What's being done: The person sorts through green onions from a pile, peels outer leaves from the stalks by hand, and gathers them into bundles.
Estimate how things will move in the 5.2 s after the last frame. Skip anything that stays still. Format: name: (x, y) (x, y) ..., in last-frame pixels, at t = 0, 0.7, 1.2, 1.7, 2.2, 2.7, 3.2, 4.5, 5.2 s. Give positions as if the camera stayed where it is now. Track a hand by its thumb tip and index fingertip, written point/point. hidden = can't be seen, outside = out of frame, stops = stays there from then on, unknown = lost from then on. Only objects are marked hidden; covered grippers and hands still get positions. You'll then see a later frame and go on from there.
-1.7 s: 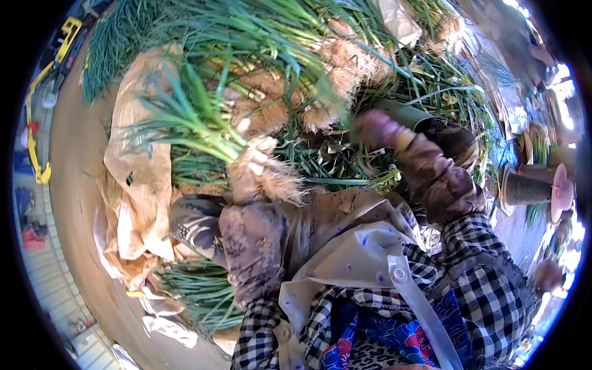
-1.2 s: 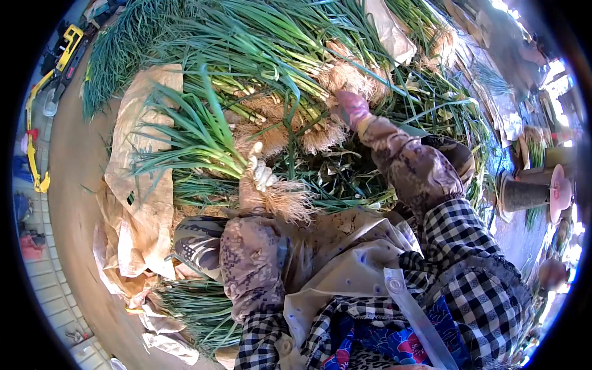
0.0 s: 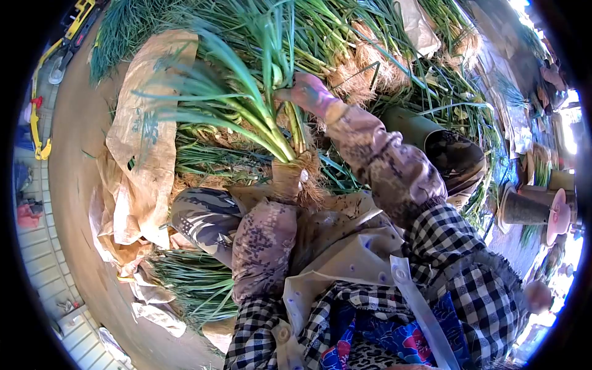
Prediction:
bunch of green onions: (268, 134) (263, 134) (259, 142) (251, 141) (269, 146) (261, 145) (258, 135) (254, 141) (264, 137)
peeled onion leaves: hidden (335, 87) (325, 90) (286, 158) (284, 112) (309, 90) (379, 118) (307, 104) hidden
left hand: (304, 155)/(297, 143) (292, 138)/(295, 145) (289, 149)/(291, 145) (284, 153)/(286, 149) (295, 159)/(302, 148) (288, 159)/(292, 157) (282, 143)/(289, 140) (278, 145)/(285, 145) (283, 144)/(297, 142)
right hand: (280, 95)/(282, 89) (346, 122)/(343, 125) (306, 111)/(304, 104) (293, 187)/(295, 178) (288, 100)/(282, 101) (304, 96)/(300, 93) (386, 133)/(378, 127) (310, 117)/(308, 110) (487, 124)/(492, 119)

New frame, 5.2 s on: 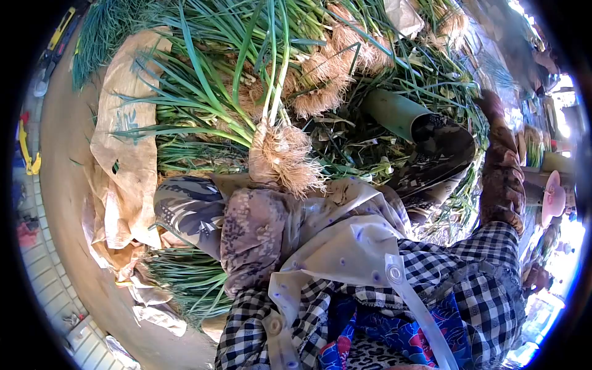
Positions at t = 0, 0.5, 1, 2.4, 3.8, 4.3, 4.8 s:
left hand: (258, 130)/(273, 127) (270, 139)/(279, 133) (264, 132)/(270, 119) (283, 138)/(282, 133) (266, 142)/(273, 136) (274, 140)/(279, 134) (266, 137)/(273, 134)
right hand: (476, 101)/(481, 96) (272, 84)/(269, 84) (274, 110)/(275, 99) outside (388, 14)/(377, 16) (283, 76)/(279, 79) (296, 48)/(291, 55)

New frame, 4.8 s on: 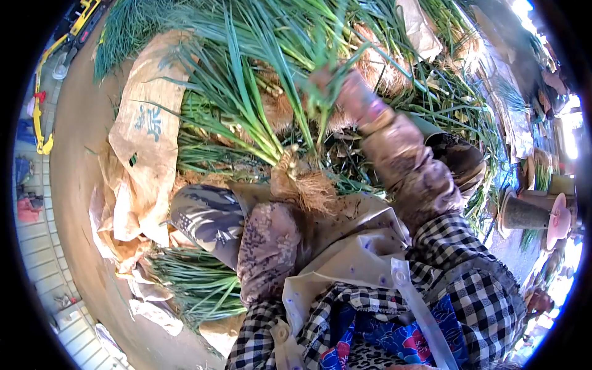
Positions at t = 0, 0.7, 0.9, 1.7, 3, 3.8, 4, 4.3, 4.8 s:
bunch of green onions: (261, 139) (265, 133) (267, 135) (276, 138) (260, 139) (267, 136) (248, 134) (261, 131) (234, 134)
green onion with roots: hidden hidden hidden hidden hidden hidden (321, 74) (330, 54) (346, 19)
left hand: (289, 150)/(295, 148) (291, 149)/(296, 138) (291, 152)/(298, 140) (300, 150)/(300, 142) (302, 155)/(295, 152) (293, 152)/(295, 149) (282, 147)/(281, 138) (288, 148)/(291, 140) (266, 145)/(275, 136)
right hand: (326, 70)/(321, 76) (458, 105)/(456, 97) (354, 113)/(348, 104) (303, 89)/(303, 90) (300, 153)/(306, 146) (298, 130)/(300, 127) (322, 94)/(322, 93) (295, 117)/(300, 107) (393, 39)/(391, 43)

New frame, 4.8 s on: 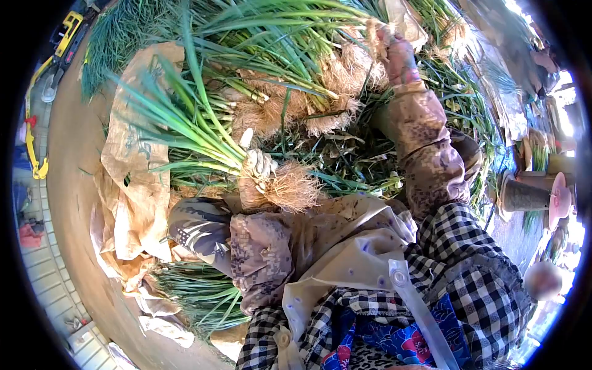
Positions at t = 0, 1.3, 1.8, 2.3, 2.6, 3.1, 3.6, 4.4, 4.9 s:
bunch of green onions: (220, 148) (243, 155) (244, 149) (244, 150) (244, 155) (244, 153) (249, 143) (253, 142) (267, 141)
green onion with roots: (324, 18) (289, 100) (305, 92) (314, 66) (281, 95) (276, 89) (320, 119) (499, 87) hidden
left hand: (253, 155)/(262, 145) (268, 157)/(275, 153) (271, 157)/(275, 153) (277, 157)/(278, 155) (283, 161)/(282, 160) (281, 160)/(280, 159) (288, 151)/(286, 151) (288, 150)/(288, 149) (303, 160)/(296, 154)
right hand: (374, 33)/(372, 38) (277, 116)/(277, 117) (282, 108)/(282, 114) (321, 75)/(317, 81) (273, 106)/(269, 106) (266, 105)/(266, 104) (317, 142)/(311, 134) (491, 107)/(502, 99) (290, 133)/(292, 129)

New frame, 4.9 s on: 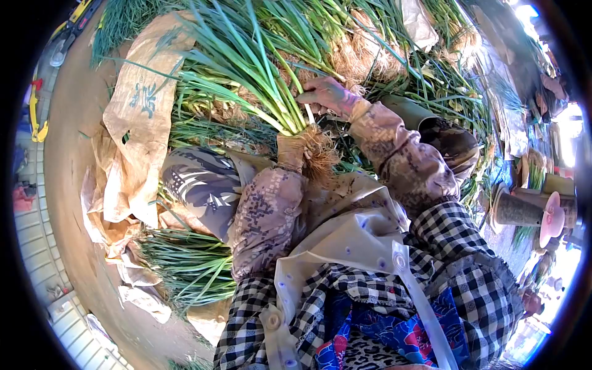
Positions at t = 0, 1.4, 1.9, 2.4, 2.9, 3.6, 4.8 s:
bunch of green onions: (278, 104) (283, 85) (288, 87) (289, 107) (295, 105) (303, 104) (279, 93)
left hand: (311, 127)/(304, 121) (312, 137)/(287, 125) (322, 135)/(286, 113) (321, 130)/(319, 129) (325, 134)/(327, 134) (330, 144)/(332, 136) (309, 117)/(310, 105)
right hand: (304, 96)/(305, 94) (295, 109)/(298, 96) (306, 108)/(306, 98) (311, 106)/(313, 100) (309, 98)/(318, 97) (370, 43)/(362, 49) (493, 65)/(481, 60)

